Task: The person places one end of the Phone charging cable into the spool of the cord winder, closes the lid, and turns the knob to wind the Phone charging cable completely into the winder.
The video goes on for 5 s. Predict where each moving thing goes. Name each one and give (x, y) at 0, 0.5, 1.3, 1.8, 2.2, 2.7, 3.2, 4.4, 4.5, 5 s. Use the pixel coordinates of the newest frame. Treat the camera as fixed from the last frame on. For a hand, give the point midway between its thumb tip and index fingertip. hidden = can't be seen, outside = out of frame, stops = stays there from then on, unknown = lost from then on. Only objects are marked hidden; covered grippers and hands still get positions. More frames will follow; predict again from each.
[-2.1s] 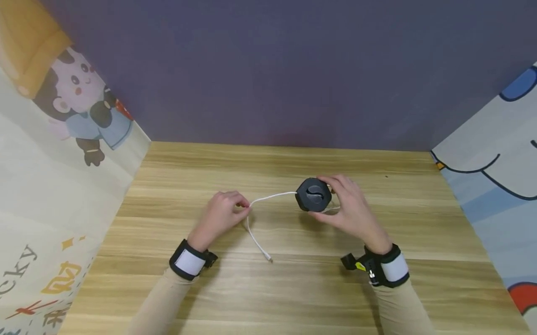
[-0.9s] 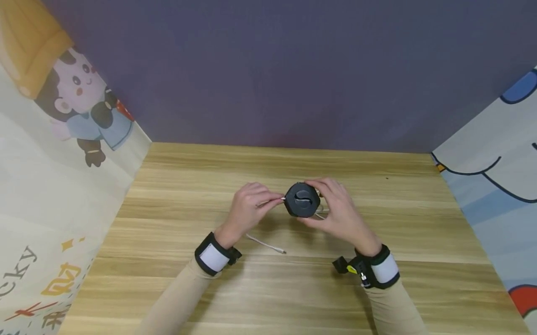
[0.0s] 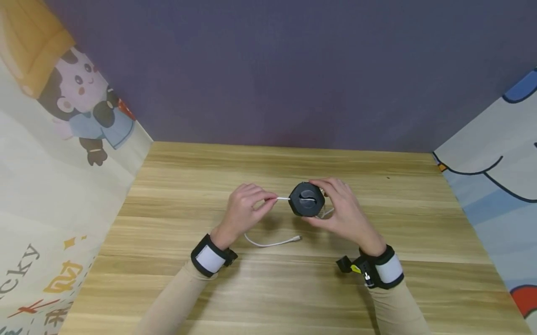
black hexagonal cord winder: (306, 200) (310, 199) (314, 198) (316, 198) (318, 198) (319, 198) (317, 198) (306, 201) stops
white phone charging cable: (280, 198) (279, 198) (275, 196) (274, 196) (272, 196) (270, 196) (269, 196) (285, 244) stops
left hand: (279, 200) (275, 200) (268, 199) (265, 199) (262, 199) (259, 200) (261, 203) (289, 204) stops
right hand: (310, 202) (313, 202) (317, 201) (319, 201) (322, 200) (323, 200) (321, 201) (309, 203) stops

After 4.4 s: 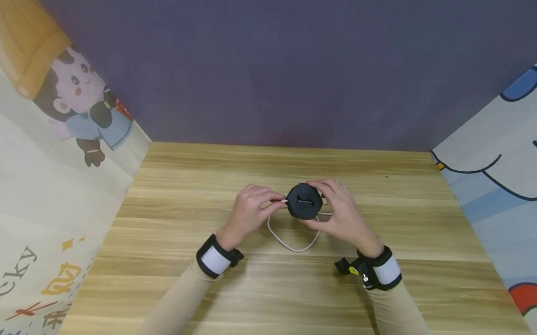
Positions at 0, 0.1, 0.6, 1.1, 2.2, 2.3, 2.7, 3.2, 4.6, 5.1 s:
left hand: (288, 204) (287, 204) (285, 204) (281, 204) (276, 204) (275, 204) (274, 203) (272, 203) (303, 195) (300, 193)
right hand: (308, 203) (307, 203) (310, 203) (311, 203) (312, 203) (312, 203) (314, 204) (315, 204) (307, 203) (310, 192)

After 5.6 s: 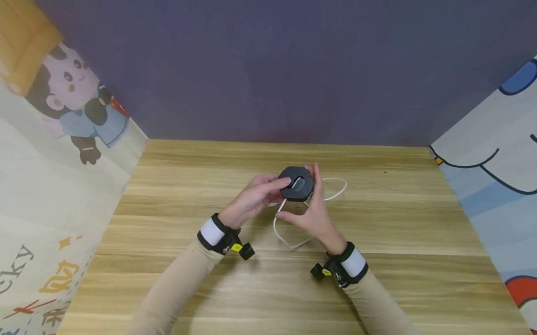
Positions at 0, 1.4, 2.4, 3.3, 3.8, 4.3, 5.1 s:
black hexagonal cord winder: (296, 184) (276, 176) (250, 173) (231, 171) (225, 170) (213, 166) (204, 167)
white phone charging cable: (279, 210) (287, 205) (285, 202) (277, 201) (277, 199) (273, 199) (272, 203)
left hand: (293, 184) (271, 174) (242, 168) (223, 167) (218, 166) (206, 163) (196, 164)
right hand: (302, 188) (288, 199) (312, 206) (328, 204) (337, 199) (342, 202) (350, 204)

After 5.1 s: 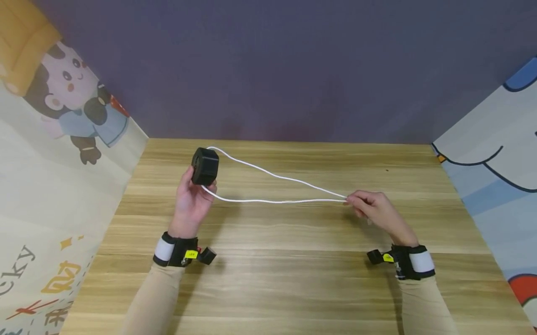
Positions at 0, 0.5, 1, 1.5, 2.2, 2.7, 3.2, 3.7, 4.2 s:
black hexagonal cord winder: (205, 167) (200, 165) (197, 164) (194, 165) (195, 165) (196, 166) (202, 165) (232, 170) (254, 184)
white phone charging cable: (274, 202) (273, 202) (273, 199) (275, 202) (282, 212) (283, 200) (283, 209) (291, 225) (295, 213)
left hand: (197, 164) (193, 164) (190, 162) (187, 162) (188, 164) (190, 164) (196, 163) (223, 165) (249, 181)
right hand: (352, 203) (353, 204) (355, 205) (359, 206) (366, 197) (376, 191) (372, 192) (357, 196) (352, 197)

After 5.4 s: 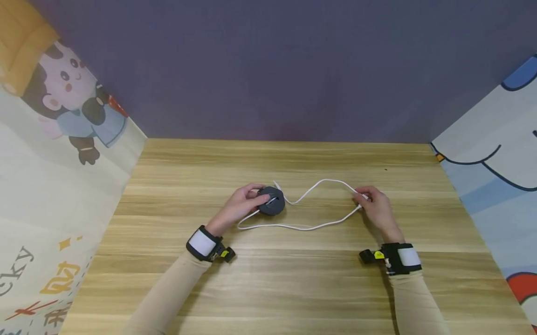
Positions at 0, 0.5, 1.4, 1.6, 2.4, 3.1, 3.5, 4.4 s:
white phone charging cable: (296, 203) (297, 202) (297, 202) (297, 202) (297, 201) (297, 201) (297, 201) (311, 194)
left hand: (269, 193) (273, 195) (274, 196) (274, 196) (273, 194) (287, 203) (285, 202) (285, 191)
right hand: (360, 193) (360, 197) (358, 202) (356, 202) (353, 193) (331, 196) (318, 203) (296, 202)

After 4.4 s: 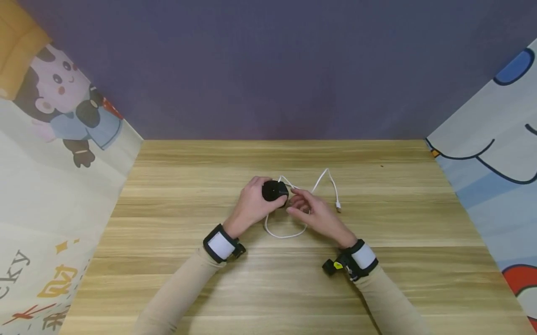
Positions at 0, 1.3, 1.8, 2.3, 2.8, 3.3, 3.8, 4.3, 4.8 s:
black hexagonal cord winder: (275, 193) (282, 193) (283, 196) (283, 204) (284, 207) (285, 207) (285, 207) (285, 205) (286, 197)
white phone charging cable: (307, 192) (312, 187) (314, 183) (312, 180) (303, 175) (301, 174) (302, 174) (301, 175) (306, 173)
left hand: (281, 190) (281, 186) (283, 195) (280, 206) (281, 209) (281, 207) (282, 208) (283, 208) (285, 200)

